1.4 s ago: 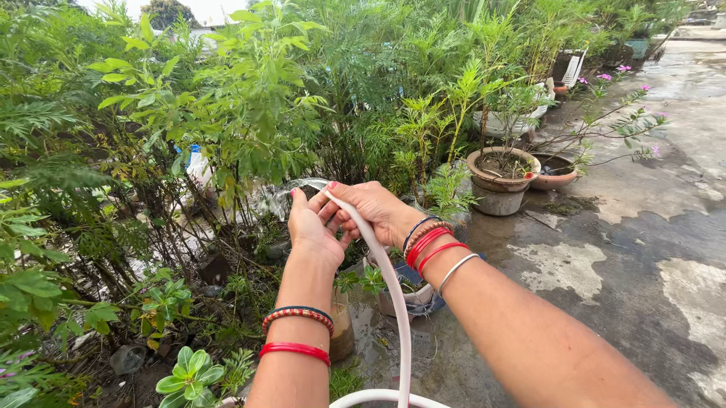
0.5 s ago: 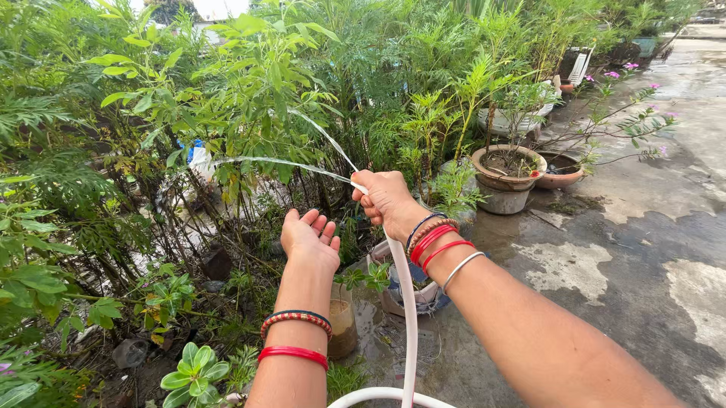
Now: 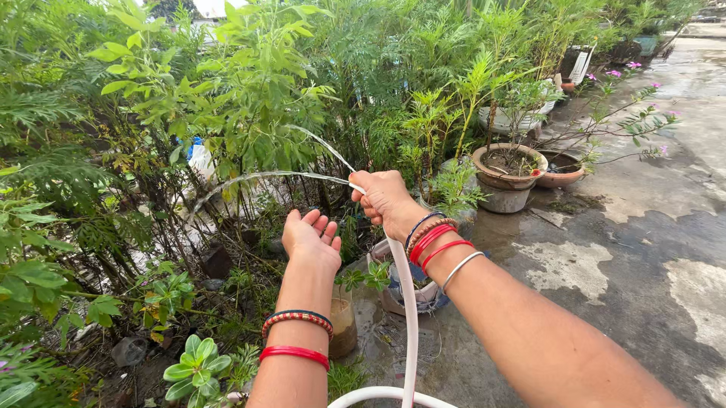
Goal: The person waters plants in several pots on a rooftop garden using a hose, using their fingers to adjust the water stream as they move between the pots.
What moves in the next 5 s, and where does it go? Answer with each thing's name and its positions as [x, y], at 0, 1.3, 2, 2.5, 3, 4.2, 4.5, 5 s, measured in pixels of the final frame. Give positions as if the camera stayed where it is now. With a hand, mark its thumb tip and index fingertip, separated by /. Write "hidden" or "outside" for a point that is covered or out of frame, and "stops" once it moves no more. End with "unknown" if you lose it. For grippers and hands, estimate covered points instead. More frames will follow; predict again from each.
orange and white garden hose: [410, 300] [411, 298] [412, 296] [416, 297] [428, 295] [440, 280] [440, 249] [473, 162]
left hand: [293, 212]/[318, 208] [294, 212]/[319, 208] [293, 213]/[317, 209] [293, 214]/[316, 212] [295, 215]/[318, 212] [305, 219]/[322, 218] [310, 191]/[325, 195] [324, 121]/[341, 133]
right hand: [352, 174]/[358, 196] [354, 175]/[361, 194] [413, 150]/[402, 169] [382, 162]/[382, 179] [435, 155]/[428, 169] [417, 168]/[415, 188] [407, 146]/[407, 168] [427, 76]/[430, 101]

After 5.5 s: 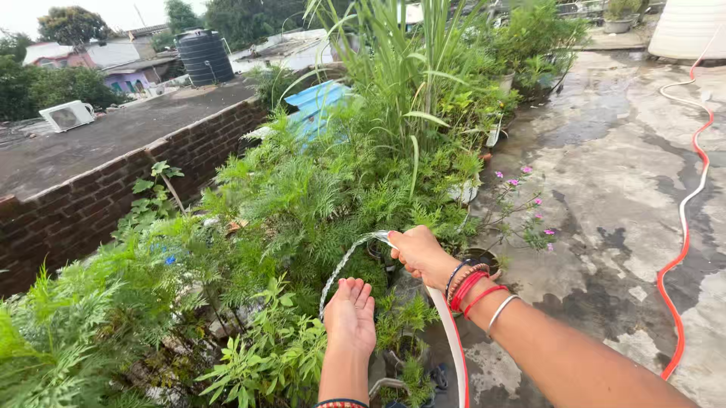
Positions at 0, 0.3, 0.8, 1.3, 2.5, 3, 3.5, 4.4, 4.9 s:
orange and white garden hose: [453, 334] [458, 317] [454, 285] [464, 261] [456, 241] [452, 237] [463, 222] [542, 149] [663, 98]
left hand: [342, 282]/[356, 278] [358, 256]/[374, 255] [378, 241]/[391, 241] [392, 225]/[404, 226] [380, 214]/[390, 213] [408, 181]/[432, 196] [428, 149]/[432, 164] [442, 121]/[449, 130] [526, 109]/[538, 118]
right hand: [391, 234]/[396, 255] [393, 217]/[401, 235] [402, 204]/[409, 217] [420, 191]/[426, 201] [414, 196]/[411, 202] [410, 184]/[416, 191] [433, 158]/[418, 179] [597, 144]/[598, 169] outside

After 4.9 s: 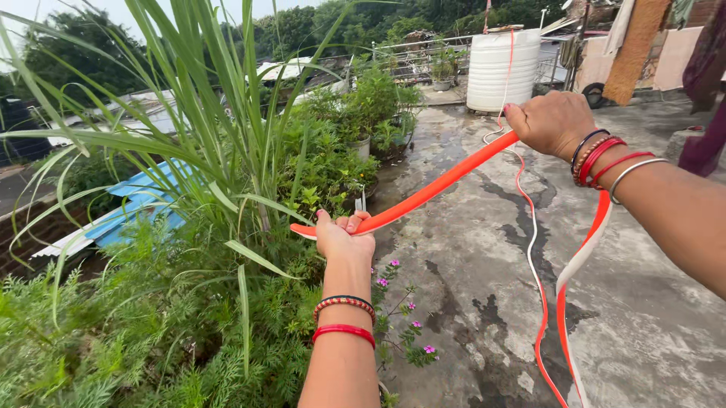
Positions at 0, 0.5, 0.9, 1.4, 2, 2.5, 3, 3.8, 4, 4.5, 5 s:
orange and white garden hose: [442, 184] [493, 164] [498, 151] [490, 148] [462, 151] [446, 144] [435, 130] [446, 100] [453, 93] [462, 89] [454, 86]
left hand: [318, 216]/[334, 224] [366, 198]/[380, 207] [376, 186]/[389, 194] [378, 179]/[390, 184] [352, 178]/[363, 184] [343, 163]/[351, 168] [338, 147]/[345, 153] [351, 118]/[362, 124] [359, 112]/[368, 118] [369, 106]/[379, 112] [368, 102]/[376, 108]
right hand: [509, 112]/[525, 132] [559, 85]/[578, 105] [556, 80]/[578, 98] [540, 90]/[559, 108] [504, 99]/[523, 114] [488, 94]/[506, 107] [475, 85]/[492, 98] [479, 57]/[493, 71] [486, 51]/[500, 64] [494, 46]/[508, 59] [487, 43]/[502, 55]

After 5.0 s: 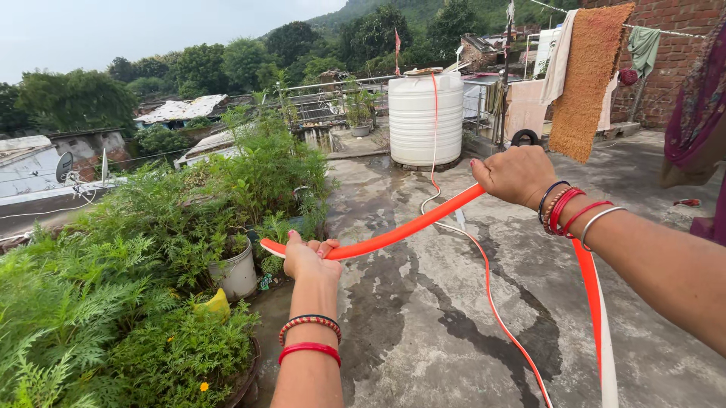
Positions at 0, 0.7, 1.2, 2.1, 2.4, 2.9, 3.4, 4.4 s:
orange and white garden hose: [422, 222] [372, 215] [323, 263] outside outside outside outside outside
left hand: [288, 234]/[300, 244] [254, 256]/[268, 265] [201, 298]/[214, 301] outside outside outside outside outside
right hand: [474, 164]/[497, 180] [404, 145]/[429, 155] [356, 206]/[375, 215] [269, 382]/[272, 382] [216, 395]/[220, 407] outside outside outside

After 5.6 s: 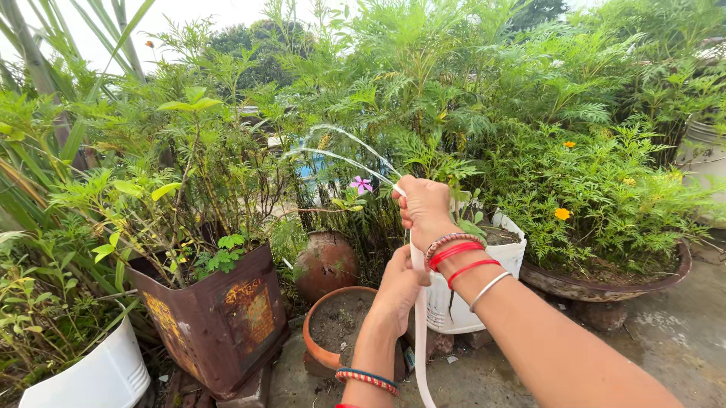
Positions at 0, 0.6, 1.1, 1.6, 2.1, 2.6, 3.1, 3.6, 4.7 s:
orange and white garden hose: [421, 317] [410, 316] [398, 325] [392, 322] [395, 327] [398, 332] [401, 314] [384, 313] [380, 326]
left hand: [428, 273]/[424, 252] [380, 231]/[401, 242] [382, 226]/[405, 232] [384, 228]/[398, 245] [385, 230]/[395, 250] [381, 229]/[403, 239] [372, 228]/[396, 232] [364, 228]/[379, 239] [349, 242]/[355, 254]
right hand: [401, 183]/[398, 194] [391, 214]/[392, 226] [389, 219]/[394, 236] [393, 220]/[396, 236] [392, 225]/[395, 239] [392, 226]/[386, 239] [397, 225]/[391, 233] [403, 224]/[396, 235] [404, 232]/[402, 242]

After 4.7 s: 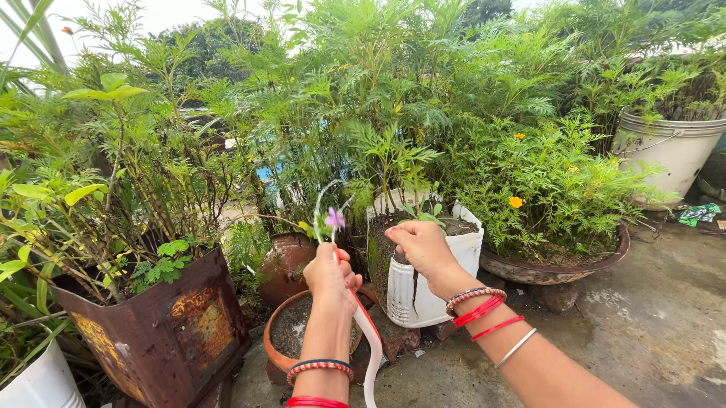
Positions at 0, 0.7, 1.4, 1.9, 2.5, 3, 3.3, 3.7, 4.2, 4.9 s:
orange and white garden hose: [371, 332] [372, 334] [374, 333] [369, 330] [375, 329] [384, 330] [390, 331] [399, 310] [417, 305] [439, 303]
left hand: [333, 244]/[340, 257] [326, 244]/[333, 257] [328, 242]/[335, 255] [329, 249]/[336, 260] [329, 248]/[337, 260] [351, 244]/[360, 260] [364, 247]/[374, 262] [372, 242]/[387, 251] [389, 237]/[406, 237] [402, 227]/[429, 228]
right hand: [391, 231]/[389, 242] [390, 237]/[386, 244] [396, 239]/[395, 246] [398, 237]/[398, 246] [395, 241]/[394, 250] [390, 248]/[388, 257] [391, 256]/[388, 263] [396, 252]/[389, 265] [397, 238]/[397, 265] [414, 229]/[408, 254]

